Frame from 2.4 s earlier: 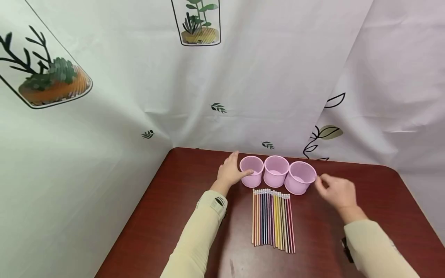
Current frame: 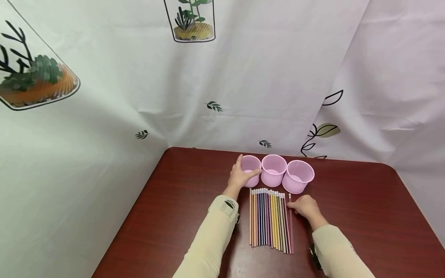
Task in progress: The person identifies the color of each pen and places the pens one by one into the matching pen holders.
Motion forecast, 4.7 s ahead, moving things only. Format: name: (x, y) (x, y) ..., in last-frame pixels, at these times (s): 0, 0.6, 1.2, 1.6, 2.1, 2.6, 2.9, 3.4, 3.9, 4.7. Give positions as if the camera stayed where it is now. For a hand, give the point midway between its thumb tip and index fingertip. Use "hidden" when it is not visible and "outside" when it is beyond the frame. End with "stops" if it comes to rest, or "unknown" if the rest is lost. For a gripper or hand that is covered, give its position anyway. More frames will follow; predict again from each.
red pencil with white eraser: (291, 223) (292, 224) (293, 224) (295, 221) (293, 219) (292, 212) (290, 208) (295, 197) (298, 186) (304, 172)
right hand: (291, 211) (291, 211) (292, 210) (292, 207) (291, 203) (289, 195) (289, 191) (294, 180) (298, 169) (306, 156)

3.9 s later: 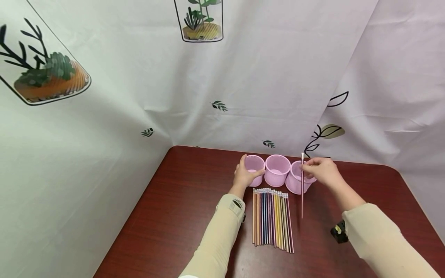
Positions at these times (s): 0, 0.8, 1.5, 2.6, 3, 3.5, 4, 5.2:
red pencil with white eraser: (302, 186) (309, 172) (314, 162) (314, 165) (311, 171) stops
right hand: (303, 169) (310, 156) (319, 146) (324, 158) (321, 165) stops

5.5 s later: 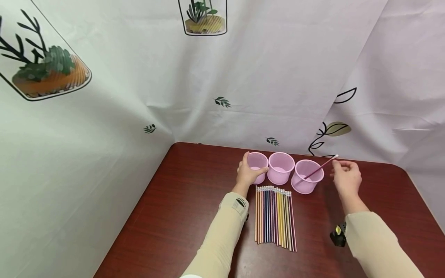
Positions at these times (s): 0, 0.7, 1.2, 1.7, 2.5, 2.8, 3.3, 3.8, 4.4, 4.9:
red pencil with white eraser: (293, 222) (293, 222) (293, 221) (295, 221) (297, 222) (298, 220) (303, 218) (302, 214) (306, 208) (309, 201)
right hand: (338, 163) (300, 201) (292, 208) (294, 209) (295, 209) (297, 208) (298, 204) (297, 199) (299, 191) (304, 184)

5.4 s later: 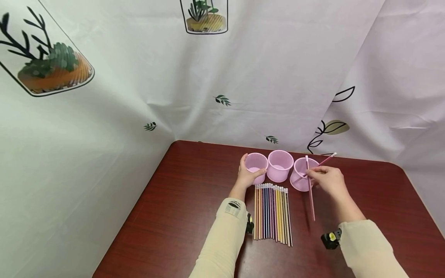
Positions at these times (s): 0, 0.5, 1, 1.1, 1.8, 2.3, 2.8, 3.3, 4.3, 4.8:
red pencil with white eraser: (310, 188) (315, 179) (320, 169) (321, 167) (325, 155) (330, 150) (327, 157) (325, 163) (320, 169) (317, 168)
right hand: (308, 172) (313, 162) (319, 154) (320, 152) (331, 142) (338, 141) (337, 149) (334, 157) (329, 163) (326, 162)

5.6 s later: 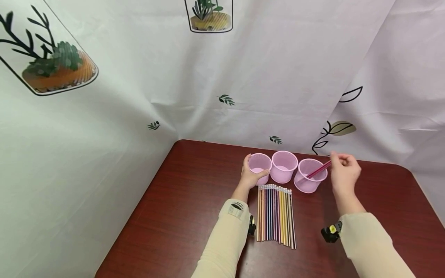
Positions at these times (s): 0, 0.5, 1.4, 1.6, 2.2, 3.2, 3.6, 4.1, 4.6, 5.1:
red pencil with white eraser: (279, 215) (279, 215) (279, 215) (279, 214) (280, 214) (279, 213) (280, 210) (281, 206) (284, 200) (288, 189)
right hand: (333, 155) (282, 193) (280, 206) (279, 206) (279, 205) (277, 205) (278, 202) (280, 197) (283, 191) (289, 181)

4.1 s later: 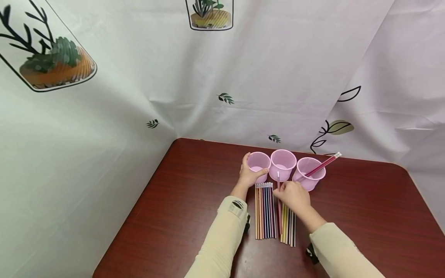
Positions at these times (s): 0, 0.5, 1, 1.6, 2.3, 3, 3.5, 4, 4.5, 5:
red pencil with white eraser: (280, 204) (283, 199) (287, 188) (296, 177) (308, 165) (331, 154) (330, 161) (324, 167) stops
right hand: (279, 195) (282, 190) (288, 180) (297, 166) (316, 152) (343, 143) (344, 152) (340, 159) (337, 160) (334, 162)

